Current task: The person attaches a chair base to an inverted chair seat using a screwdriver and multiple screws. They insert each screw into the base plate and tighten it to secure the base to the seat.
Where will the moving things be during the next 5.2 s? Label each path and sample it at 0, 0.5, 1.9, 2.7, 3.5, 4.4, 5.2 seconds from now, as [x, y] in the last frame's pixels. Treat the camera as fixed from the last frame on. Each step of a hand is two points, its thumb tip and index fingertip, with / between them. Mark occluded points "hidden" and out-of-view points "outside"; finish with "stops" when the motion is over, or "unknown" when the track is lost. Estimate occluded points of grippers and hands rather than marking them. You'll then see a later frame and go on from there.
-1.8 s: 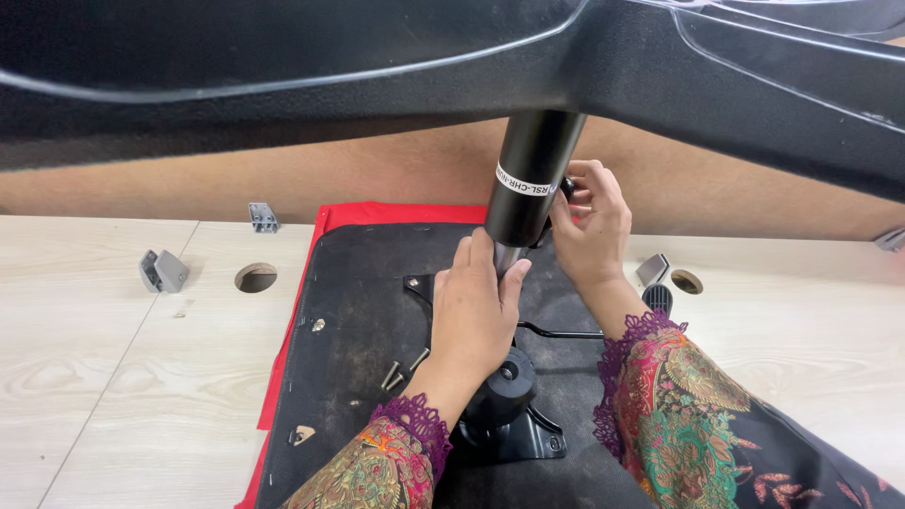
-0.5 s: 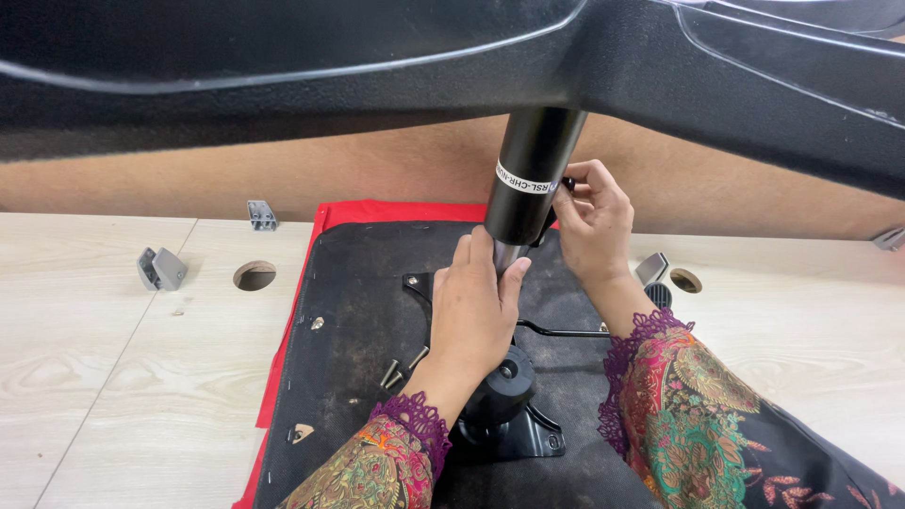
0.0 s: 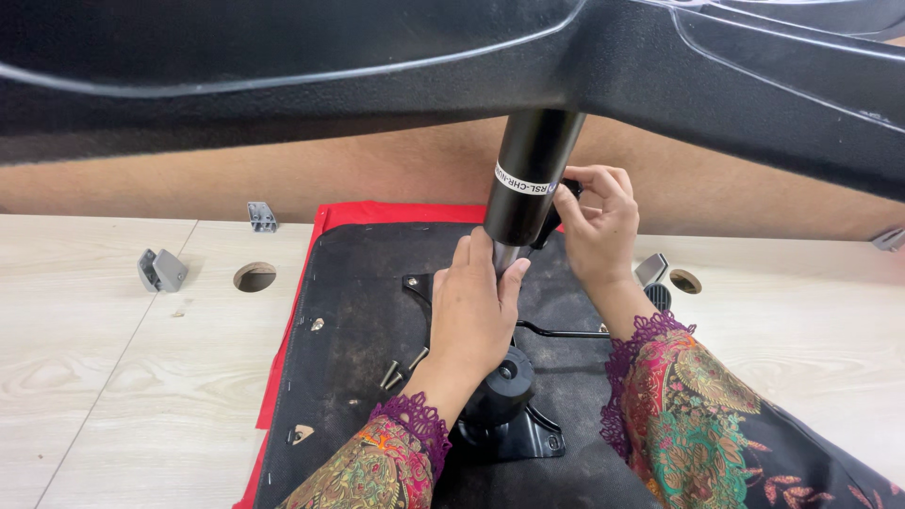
right hand: [560, 185]/[562, 174] [547, 186]/[566, 187] [543, 188]/[565, 186] [540, 184]/[568, 183] [546, 189]/[555, 182] [551, 195]/[561, 183] [555, 191]/[561, 183]

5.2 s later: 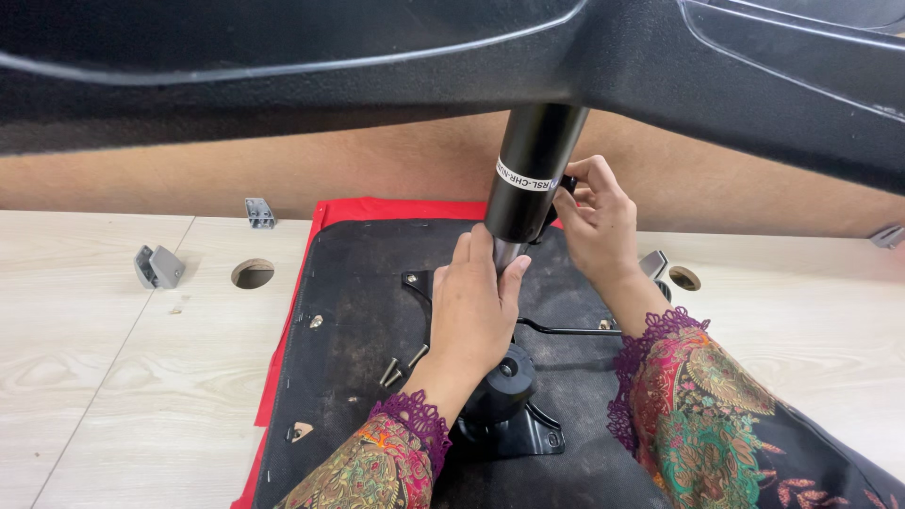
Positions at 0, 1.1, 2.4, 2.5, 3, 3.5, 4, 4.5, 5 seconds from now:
right hand: [556, 187]/[562, 179] [539, 192]/[549, 169] [552, 183]/[568, 177] [548, 185]/[560, 175] [548, 189]/[568, 178] [552, 187]/[561, 175] [552, 182]/[576, 179] [548, 182]/[551, 175] [538, 183]/[557, 179]

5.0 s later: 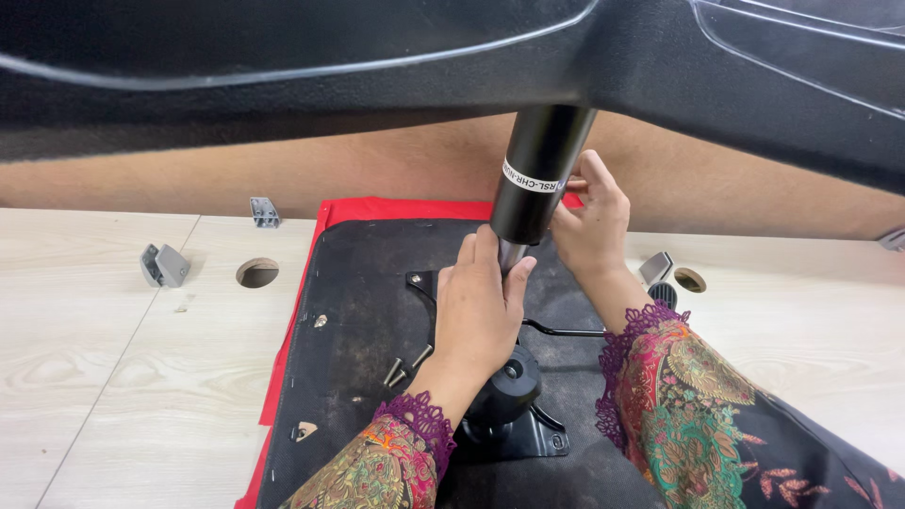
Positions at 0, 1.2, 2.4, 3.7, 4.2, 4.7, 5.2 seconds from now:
right hand: [542, 184]/[562, 181] [559, 193]/[566, 175] [544, 193]/[570, 183] [561, 179]/[569, 168] [552, 182]/[575, 179] [555, 189]/[569, 176] [546, 196]/[555, 182]

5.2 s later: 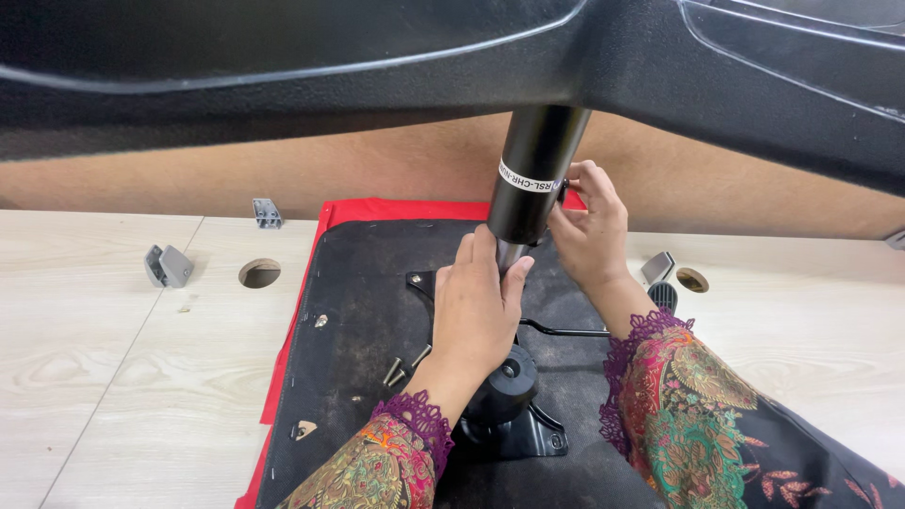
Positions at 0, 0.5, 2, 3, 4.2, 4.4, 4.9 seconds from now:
black-handled screwdriver: [561, 194] [564, 195] [563, 195] [615, 222] [632, 422] [604, 410] [574, 411]
left hand: [526, 261]/[504, 238] [526, 261]/[504, 238] [526, 261]/[504, 239] [525, 263]/[499, 237] [425, 389]/[415, 363] [410, 405]/[389, 365] [386, 382]/[378, 362]
right hand: [546, 197]/[554, 182] [547, 190]/[576, 179] [553, 197]/[568, 173] [650, 192]/[688, 189] [669, 448]/[699, 435] [625, 439]/[657, 428] [572, 449]/[597, 422]

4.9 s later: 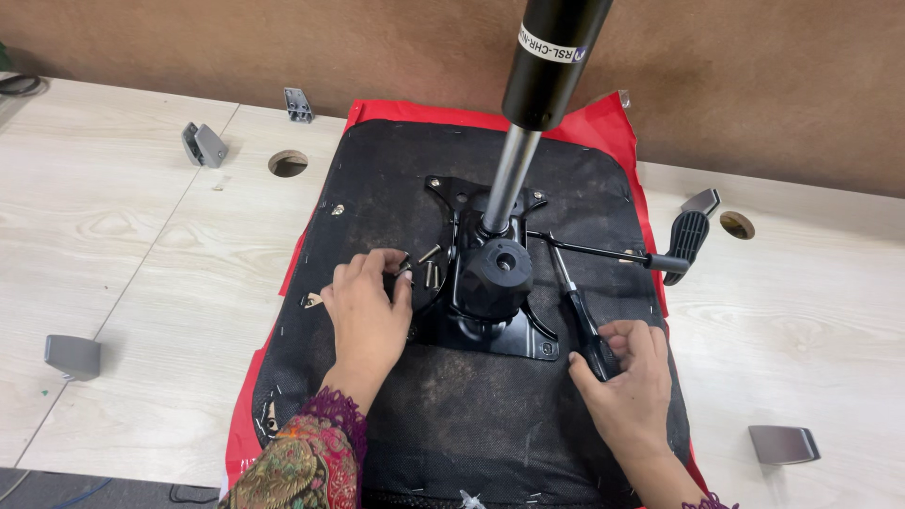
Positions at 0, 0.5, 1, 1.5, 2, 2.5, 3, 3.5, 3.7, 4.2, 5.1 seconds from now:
black-handled screwdriver: [584, 324] [581, 323] [584, 320] [633, 280] [593, 191] [512, 228] [490, 257] [467, 265] [455, 269] stops
silver screw: hidden [434, 251] [432, 245] [416, 278] [427, 321] [430, 326] stops
left hand: [408, 276]/[402, 259] [430, 255]/[427, 255] [429, 247]/[425, 247] [419, 287]/[418, 274] [425, 329]/[426, 317] [427, 333]/[430, 317] [432, 332]/[429, 320] [432, 335]/[427, 325] [432, 335]/[427, 325] [433, 334]/[426, 330] [433, 338]/[427, 335]
right hand: [577, 357]/[605, 336] [575, 348]/[603, 332] [579, 350]/[607, 331] [628, 278]/[670, 262] [581, 193]/[647, 118] [503, 231]/[542, 164] [484, 261]/[525, 185] [465, 270]/[505, 195] [453, 281]/[486, 205] [453, 278]/[485, 204] [448, 279]/[475, 200]

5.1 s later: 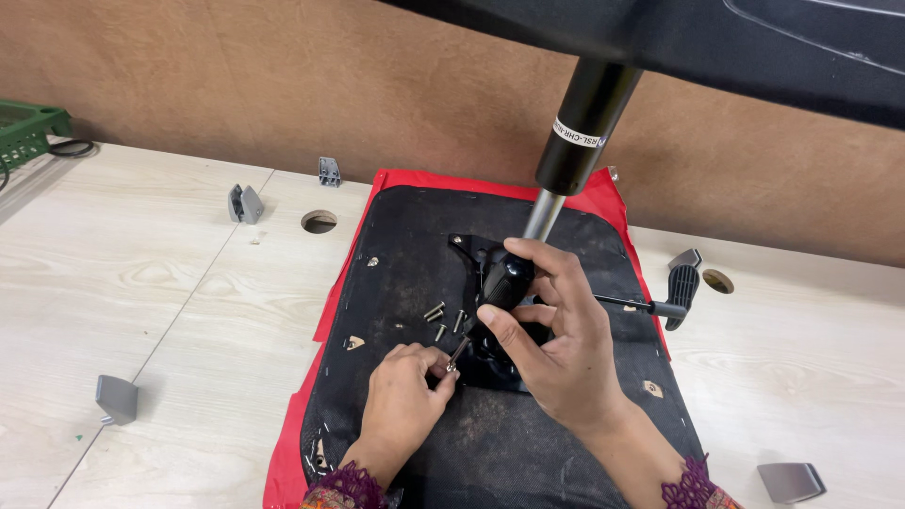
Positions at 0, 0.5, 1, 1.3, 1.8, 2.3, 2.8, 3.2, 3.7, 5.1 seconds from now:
black-handled screwdriver: [492, 300] [488, 314] [495, 319] [500, 315] [492, 315] [488, 310] [480, 303] [481, 302] [473, 303] [471, 304]
right hand: [485, 312]/[508, 248] [482, 323]/[503, 259] [486, 324]/[509, 258] [494, 321]/[524, 255] [483, 321]/[504, 254] [478, 321]/[494, 254] [480, 299]/[487, 236] [466, 299]/[476, 242] [452, 305]/[464, 245] [460, 298]/[467, 262]

